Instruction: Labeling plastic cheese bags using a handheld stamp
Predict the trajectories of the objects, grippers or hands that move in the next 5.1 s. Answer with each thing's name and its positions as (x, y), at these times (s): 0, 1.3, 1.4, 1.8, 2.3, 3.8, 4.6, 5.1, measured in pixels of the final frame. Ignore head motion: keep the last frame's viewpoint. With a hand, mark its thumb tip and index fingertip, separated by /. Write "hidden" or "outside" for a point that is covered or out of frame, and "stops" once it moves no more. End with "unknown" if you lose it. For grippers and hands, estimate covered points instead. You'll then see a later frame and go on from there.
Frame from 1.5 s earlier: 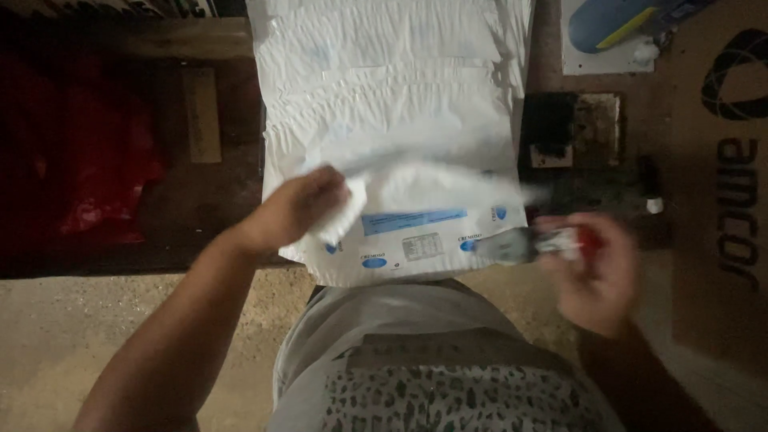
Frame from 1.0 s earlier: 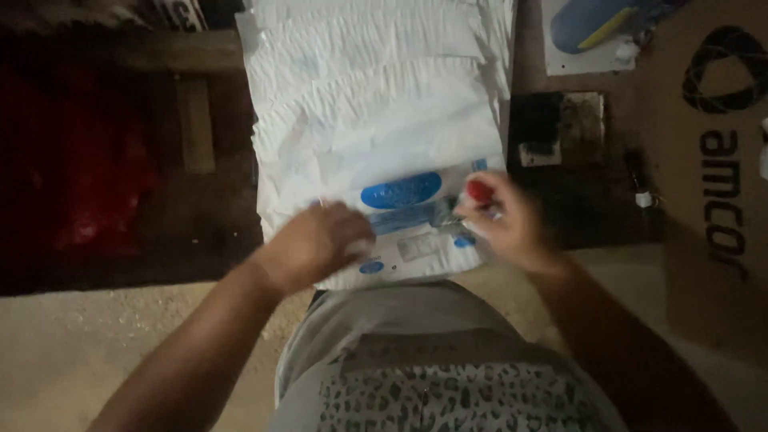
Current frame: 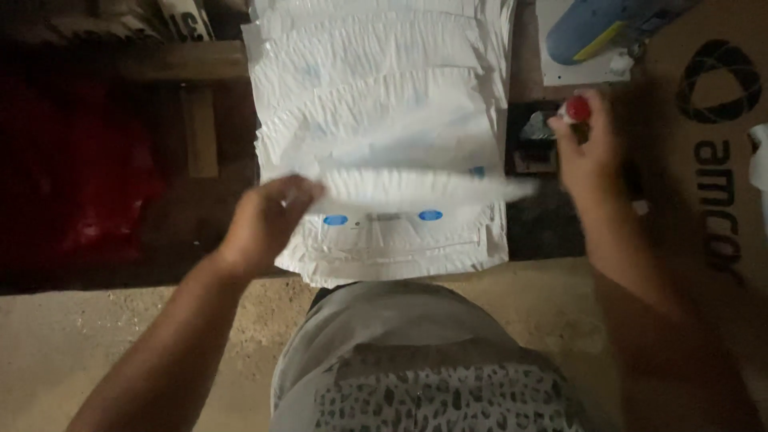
red-knobbed hand stamp: (557, 119) (512, 193) (481, 203) (420, 193) (580, 109) (424, 185) (564, 121) (559, 109)
white plastic cheese bag: (402, 186) (387, 142) hidden hidden hidden hidden hidden hidden
white plastic cheese bag: hidden (398, 190) (405, 160) (401, 129) (365, 121) hidden hidden hidden
white plastic cheese bag: hidden (377, 218) (377, 218) (377, 218) (393, 188) hidden hidden hidden
white plastic cheese bag: hidden hidden hidden hidden hidden (371, 185) (400, 137) (392, 116)
left hand: (315, 193)/(319, 194) (366, 195)/(366, 197) (360, 169)/(363, 167) (362, 151)/(346, 122) (357, 219)/(361, 194) (374, 209)/(387, 192) (335, 148)/(336, 149) (366, 195)/(376, 135)
right hand: (559, 118)/(588, 90) (511, 199)/(541, 165) (474, 209)/(504, 173) (408, 196)/(422, 170) (542, 117)/(576, 91) (413, 199)/(429, 180) (559, 126)/(589, 99) (551, 111)/(581, 87)

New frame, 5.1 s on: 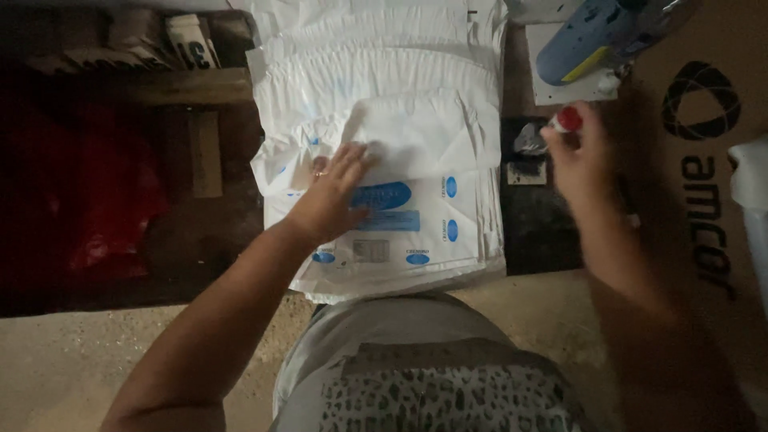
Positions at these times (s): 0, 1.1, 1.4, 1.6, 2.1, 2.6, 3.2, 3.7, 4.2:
red-knobbed hand stamp: (550, 130) (556, 150) (556, 140) (544, 138) (577, 121) (424, 244) (577, 134) (546, 138) (571, 130)
white plastic cheese bag: (384, 222) (384, 222) (384, 222) (384, 222) (383, 184) (373, 147) (373, 147) (373, 147) hidden
white plastic cheese bag: hidden hidden hidden hidden (373, 228) (373, 228) (373, 228) (382, 225) (383, 151)
left hand: (366, 214)/(375, 158) (344, 283)/(368, 237) (342, 279)/(365, 250) (343, 266)/(358, 255) (331, 188)/(328, 188) (355, 258)/(370, 230) (330, 296)/(341, 266) (314, 278)/(329, 260) (291, 138)/(284, 138)
right hand: (542, 132)/(570, 109) (563, 157)/(595, 133) (557, 144)/(581, 116) (540, 140)/(565, 116) (579, 121)/(612, 103) (414, 254)/(423, 224) (585, 140)/(609, 114) (544, 139)/(571, 117) (568, 135)/(601, 117)

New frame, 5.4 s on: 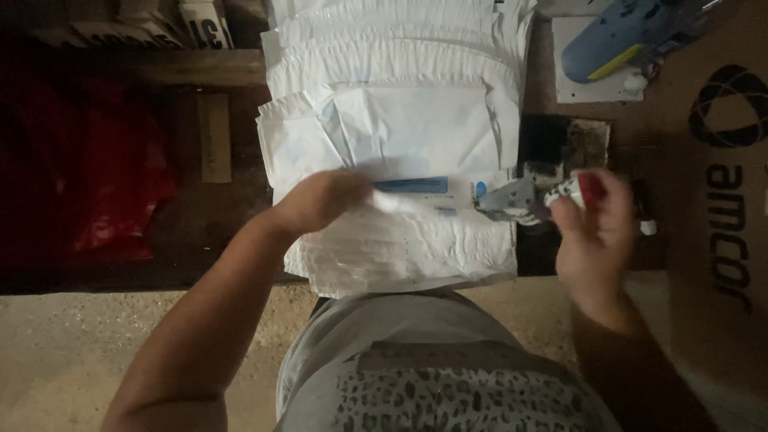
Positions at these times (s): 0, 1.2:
red-knobbed hand stamp: (538, 198) (545, 146)
white plastic cheese bag: (408, 196) (410, 116)
left hand: (363, 193)/(368, 196) (381, 203)/(387, 200)
right hand: (553, 202)/(582, 173) (574, 146)/(607, 122)

